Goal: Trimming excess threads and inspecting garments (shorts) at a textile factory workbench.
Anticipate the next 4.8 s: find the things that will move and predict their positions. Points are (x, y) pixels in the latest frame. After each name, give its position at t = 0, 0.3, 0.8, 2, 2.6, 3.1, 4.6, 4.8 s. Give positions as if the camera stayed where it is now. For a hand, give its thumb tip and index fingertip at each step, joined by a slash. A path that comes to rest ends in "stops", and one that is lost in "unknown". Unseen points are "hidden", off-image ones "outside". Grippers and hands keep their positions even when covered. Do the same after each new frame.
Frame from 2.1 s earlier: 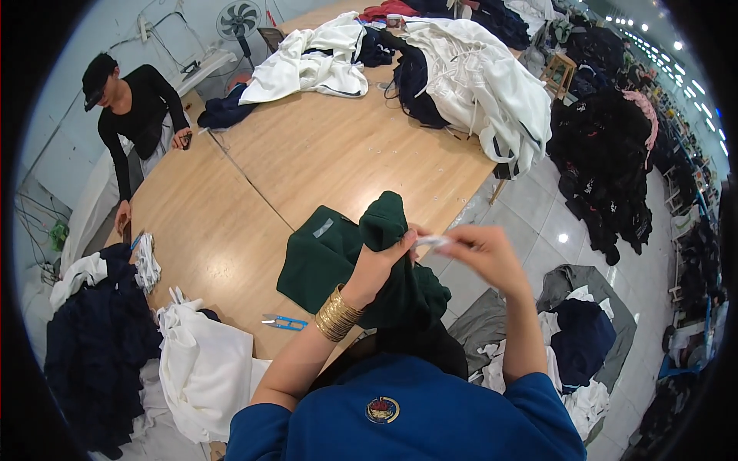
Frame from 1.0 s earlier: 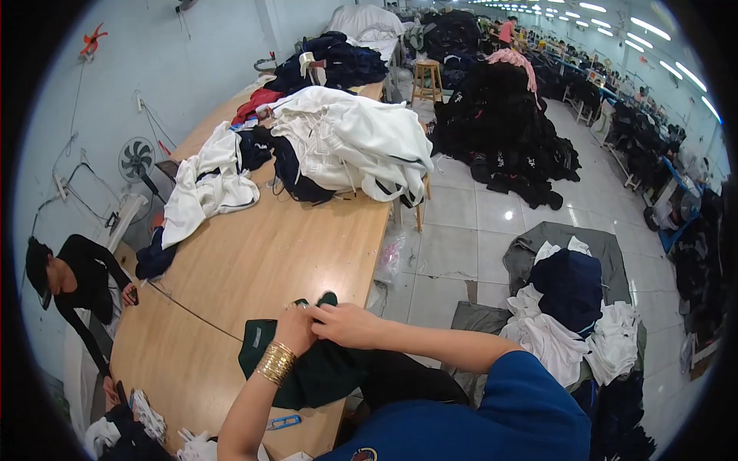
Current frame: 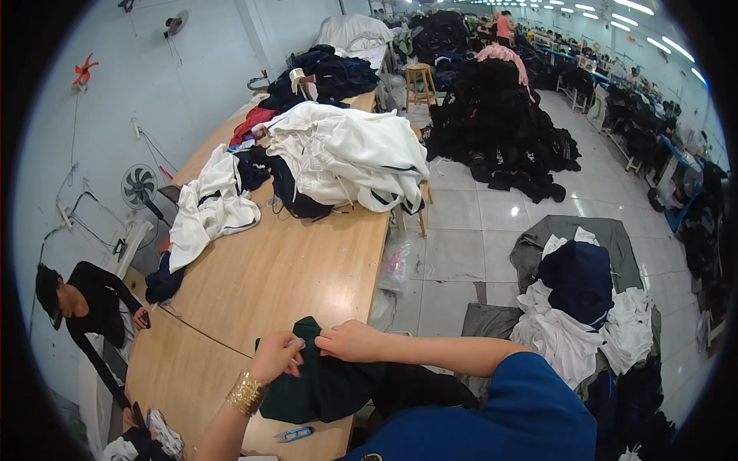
white fabric tie strip: (297, 342) (304, 348) (331, 366) (332, 368) (328, 369) (329, 376) (351, 398) (358, 400)
left hand: (301, 345)/(299, 349) (305, 352)/(311, 352) (328, 364)/(333, 365) (325, 372)/(322, 369) (328, 374)/(333, 372) (325, 379)/(323, 383) (329, 411)/(333, 413) (336, 413)/(333, 412)
right hand: (323, 357)/(326, 346) (320, 360)/(323, 352) (325, 366)/(339, 373) (336, 370)/(333, 362) (334, 373)/(340, 366) (334, 369)/(345, 360) (336, 409)/(331, 407) (341, 410)/(336, 406)

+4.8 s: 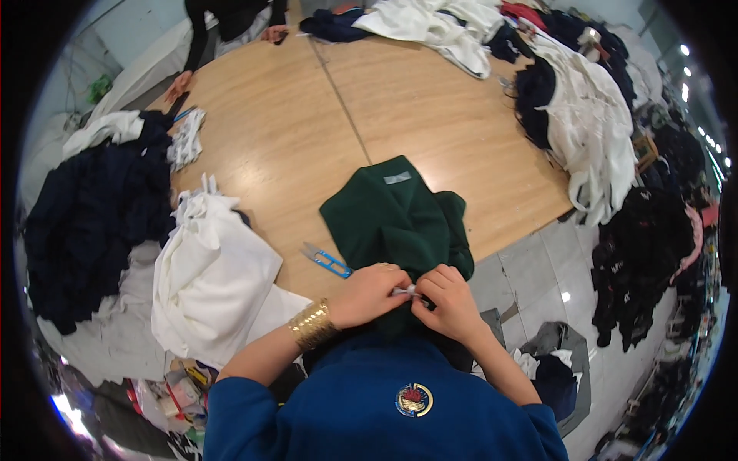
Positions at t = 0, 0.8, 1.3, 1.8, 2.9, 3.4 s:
dark green shorts: (394, 228) (394, 228) (394, 228) (394, 228) (442, 168) (418, 177)
white fabric tie strip: (408, 292) (449, 283) (455, 289) (450, 277) (404, 216) (372, 240)
left hand: (407, 296)/(404, 290) (426, 284)/(434, 280) (423, 295)/(418, 293) (434, 290)/(431, 287) (347, 172)/(337, 153) (348, 180)/(338, 159)
right hand: (419, 300)/(422, 294) (439, 290)/(445, 282) (461, 302)/(472, 297) (441, 298)/(448, 266) (452, 173)/(488, 144) (447, 118)/(444, 116)

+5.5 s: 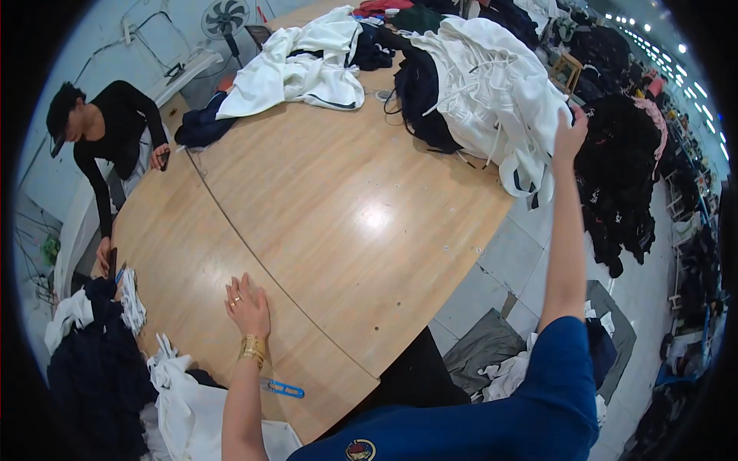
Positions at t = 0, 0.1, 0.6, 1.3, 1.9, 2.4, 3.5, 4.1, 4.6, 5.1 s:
stack of white and navy shorts: (484, 98) (484, 98) (484, 98) (471, 90) (443, 115) (432, 132) (267, 155) (276, 158) stops
right hand: (542, 116)/(557, 112) (564, 108)/(573, 106) (500, 145)/(492, 144) (516, 127)/(505, 121) (481, 143)/(474, 142) (440, 168)/(449, 147) (310, 193)/(309, 174) (358, 300)/(354, 277) (424, 150)/(437, 134) unknown

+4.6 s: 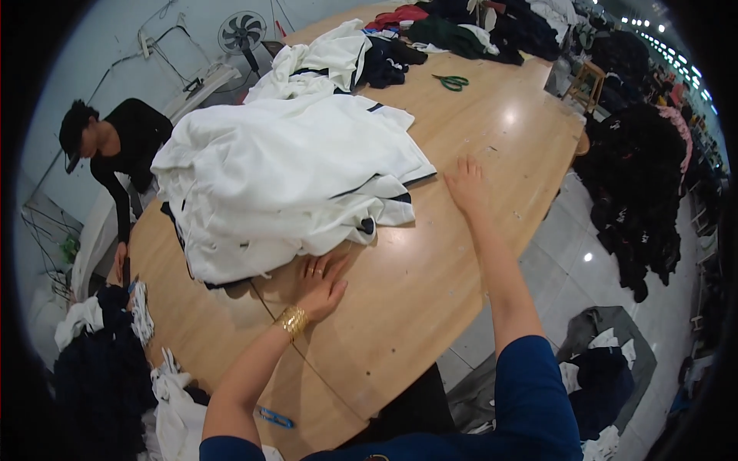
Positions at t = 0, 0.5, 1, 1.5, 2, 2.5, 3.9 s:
green-handled scissors: (451, 82) (451, 82) (451, 82) (445, 75) (436, 119) (460, 115) outside
left hand: (342, 286)/(342, 260) (340, 301)/(339, 271) (340, 307)/(338, 279) (344, 299)/(344, 268) (344, 291)/(344, 262) (354, 286)/(352, 257) outside

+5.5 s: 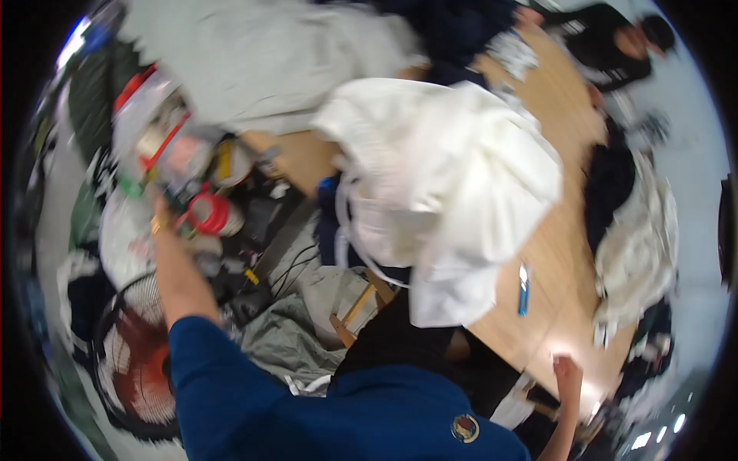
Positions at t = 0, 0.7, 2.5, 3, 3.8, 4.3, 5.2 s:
blue thread snips: (524, 289) (525, 284) (613, 403) (601, 416) (526, 393) stops
white shorts with navy stripe: hidden hidden hidden (634, 361) (562, 327) stops
left hand: (133, 241)/(143, 244) (138, 151)/(138, 152) unknown
right hand: (557, 363)/(557, 359) (514, 298)/(526, 286) (619, 385)/(624, 382) (597, 399)/(604, 400) (516, 382)/(518, 376) (517, 383)/(514, 382) (515, 382)/(510, 380)

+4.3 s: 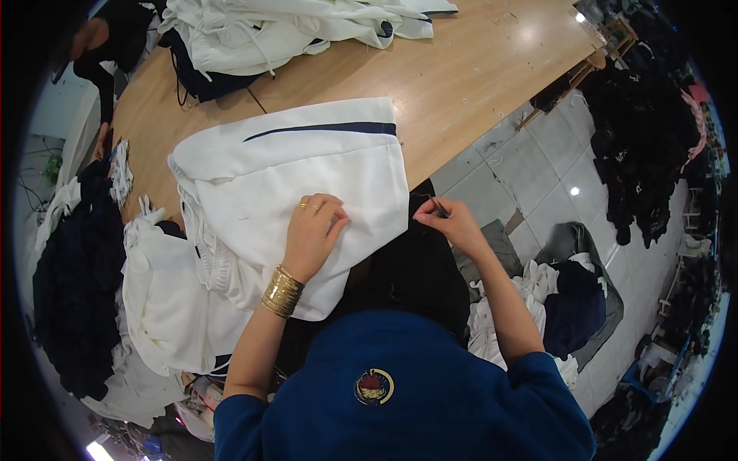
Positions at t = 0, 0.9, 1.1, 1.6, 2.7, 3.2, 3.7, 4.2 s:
blue thread snips: (439, 209) (433, 212) (457, 208) (496, 193) (434, 197) (333, 223) (338, 231) (348, 245)
white shorts with navy stripe: (288, 196) (287, 200) (283, 202) (277, 209) (247, 225) (240, 232) stops
left hand: (345, 221)/(340, 215) (334, 201)/(330, 197) (294, 185)/(295, 184) (221, 206)/(218, 199) (277, 226)/(269, 195) (281, 236)/(270, 201) (284, 234)/(275, 203) (292, 231)/(285, 202)
right hand: (419, 216)/(420, 216) (414, 220)/(412, 223) (435, 210)/(432, 219) (476, 184)/(469, 193) (409, 194)/(403, 170) (319, 240)/(330, 208) (317, 241)/(327, 211) (324, 233)/(319, 222)

